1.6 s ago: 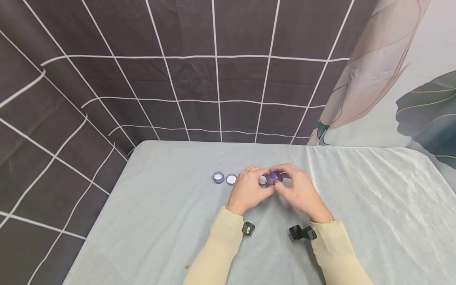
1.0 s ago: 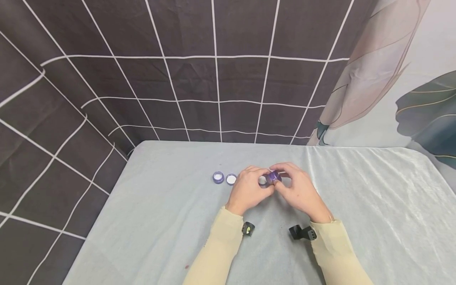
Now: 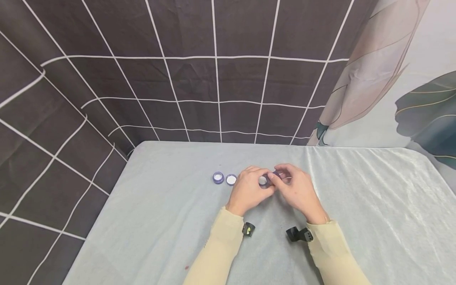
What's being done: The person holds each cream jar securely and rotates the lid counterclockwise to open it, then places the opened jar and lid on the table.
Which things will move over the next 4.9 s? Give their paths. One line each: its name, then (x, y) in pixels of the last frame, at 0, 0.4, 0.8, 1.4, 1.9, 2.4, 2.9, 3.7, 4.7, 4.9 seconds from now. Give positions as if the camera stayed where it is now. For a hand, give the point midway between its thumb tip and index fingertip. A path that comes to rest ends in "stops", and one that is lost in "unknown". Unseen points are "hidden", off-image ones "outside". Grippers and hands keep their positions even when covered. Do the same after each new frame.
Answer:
purple jar lid with white liner: (276, 174) (276, 174) (276, 174) (276, 174) (276, 174) (276, 174) (276, 174) (279, 172) (283, 168) (284, 169)
right hand: (276, 172) (276, 172) (275, 174) (276, 174) (276, 174) (276, 174) (276, 174) (279, 171) (284, 168) (287, 169)

